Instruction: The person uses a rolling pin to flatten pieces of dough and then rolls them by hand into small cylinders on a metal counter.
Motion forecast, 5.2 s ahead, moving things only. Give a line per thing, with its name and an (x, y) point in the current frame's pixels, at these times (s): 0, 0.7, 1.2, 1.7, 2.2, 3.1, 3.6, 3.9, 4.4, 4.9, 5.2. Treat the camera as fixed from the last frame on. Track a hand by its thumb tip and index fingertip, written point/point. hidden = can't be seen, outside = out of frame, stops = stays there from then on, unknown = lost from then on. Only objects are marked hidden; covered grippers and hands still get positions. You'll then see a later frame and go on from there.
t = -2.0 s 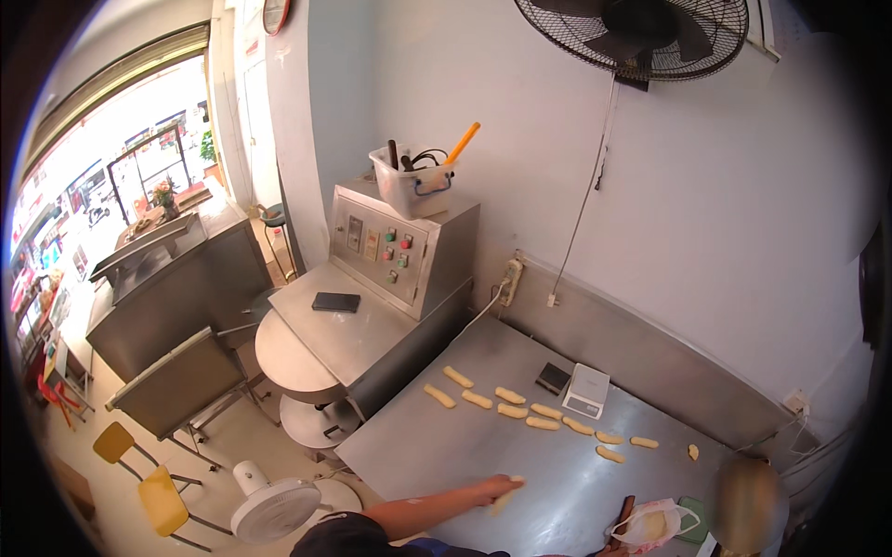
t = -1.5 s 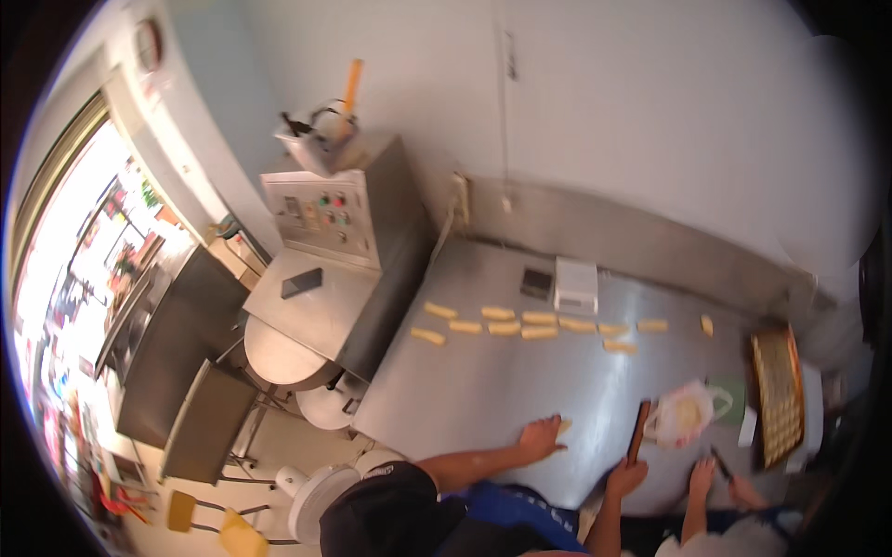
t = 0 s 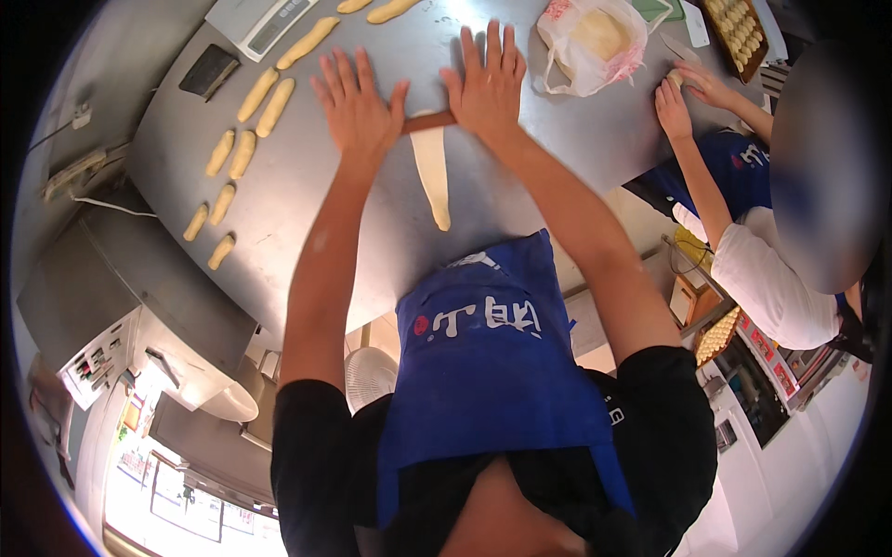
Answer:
wooden rolling pin: (426, 121) (423, 159) (431, 206) (468, 221) (550, 83) stops
pale dough piece: (431, 164) (430, 158) (430, 157) (439, 169) (439, 179) (433, 131) (441, 130) (442, 132) (444, 136) (449, 144) (449, 146)
left hand: (406, 84)/(363, 50) (402, 179)/(384, 155) (395, 162)/(365, 140) (400, 263)/(377, 246) (418, 126)/(412, 118) (420, 164)/(421, 140) (460, 209)/(455, 181) (460, 222)/(454, 193) (416, 108)/(408, 94) (422, 114)/(426, 98) (431, 124)/(429, 101)
right hand: (445, 74)/(465, 35) (449, 167)/(457, 121) (443, 166)/(452, 122) (510, 221)/(508, 207) (447, 120)/(446, 108) (477, 160)/(472, 152) (479, 202)/(467, 180) (482, 216)/(468, 195) (464, 91)/(459, 74) (452, 111)/(442, 99) (452, 118)/(439, 101)

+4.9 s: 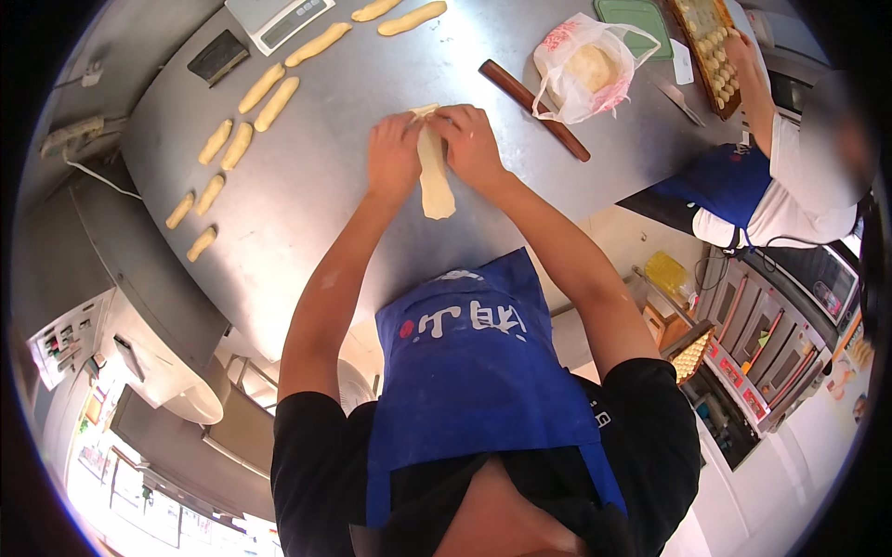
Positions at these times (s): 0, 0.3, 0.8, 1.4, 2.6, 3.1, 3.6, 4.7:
wooden rolling pin: (535, 110) (535, 110) (535, 110) (535, 110) (535, 110) (535, 110) (559, 113) (515, 155)
pale dough piece: (435, 162) (434, 163) (438, 168) (433, 185) (438, 229) (593, 113) (657, 114) (657, 114)
pale dough piece: (201, 244) (201, 244) (201, 244) (201, 244) (201, 244) (201, 244) (201, 244) (429, 185)
left hand: (412, 130)/(418, 115) (419, 141)/(420, 118) (425, 159)/(421, 151) (421, 196)/(420, 193) (349, 227)/(322, 217) (353, 230)/(332, 217) (248, 252)/(232, 247) (445, 162)/(435, 151)
right hand: (440, 130)/(433, 117) (440, 137)/(429, 119) (443, 161)/(437, 148) (446, 199)/(450, 194) (440, 252)/(436, 222) (579, 131)/(594, 117) (572, 146)/(589, 136) (531, 181)/(541, 172)

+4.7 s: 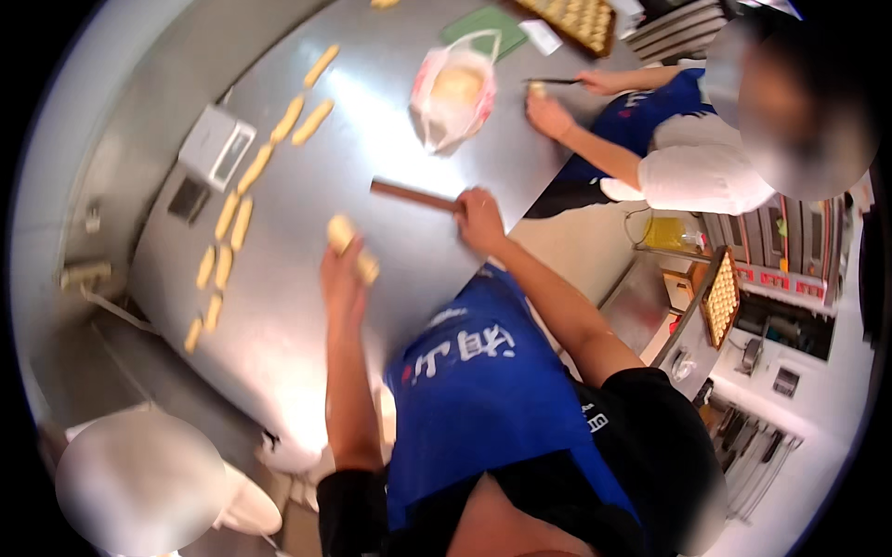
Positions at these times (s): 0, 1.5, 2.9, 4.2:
wooden rolling pin: (425, 199) (406, 218) (406, 229) (400, 193)
pale dough piece: (351, 248) (404, 222) (404, 208) (403, 199)
left hand: (366, 229)/(361, 225) (394, 239)/(369, 213) (386, 185)/(361, 156) (382, 216)/(353, 192)
right hand: (457, 214)/(460, 203) (423, 222)/(436, 194) (415, 190)/(428, 158) (424, 198)/(427, 167)

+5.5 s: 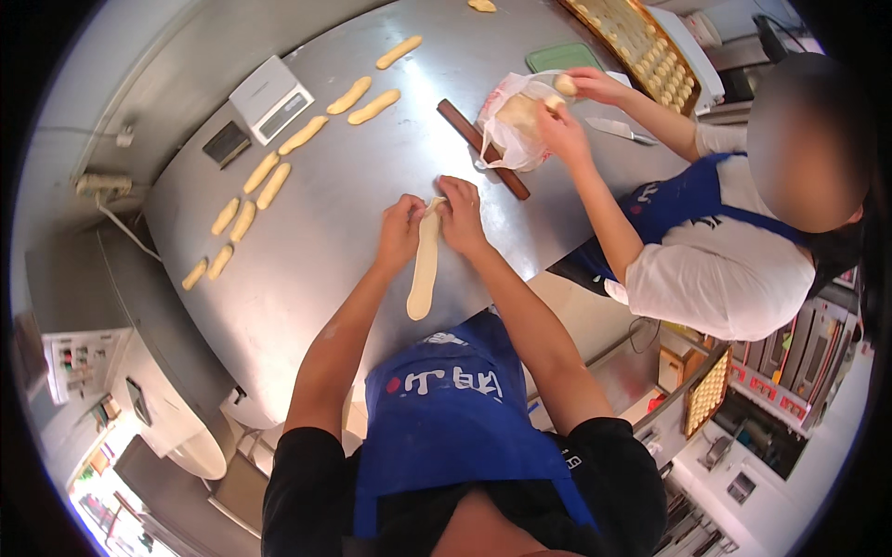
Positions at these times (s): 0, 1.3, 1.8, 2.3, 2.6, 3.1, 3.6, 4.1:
pale dough piece: (425, 259) (416, 219) (417, 217) (420, 221) (420, 229) (420, 225) (418, 236) (419, 248)
left hand: (423, 209)/(423, 208) (409, 297)/(408, 275) (423, 304)/(418, 276) (408, 173)/(406, 161) (414, 199)/(417, 182) (417, 221)/(419, 199) (414, 244)/(414, 227) (411, 252)/(412, 250)
right hand: (441, 203)/(435, 188) (445, 289)/(433, 266) (434, 295)/(425, 276) (432, 171)/(427, 159) (430, 200)/(424, 186) (429, 218)/(422, 203) (430, 243)/(422, 228) (434, 254)/(428, 247)

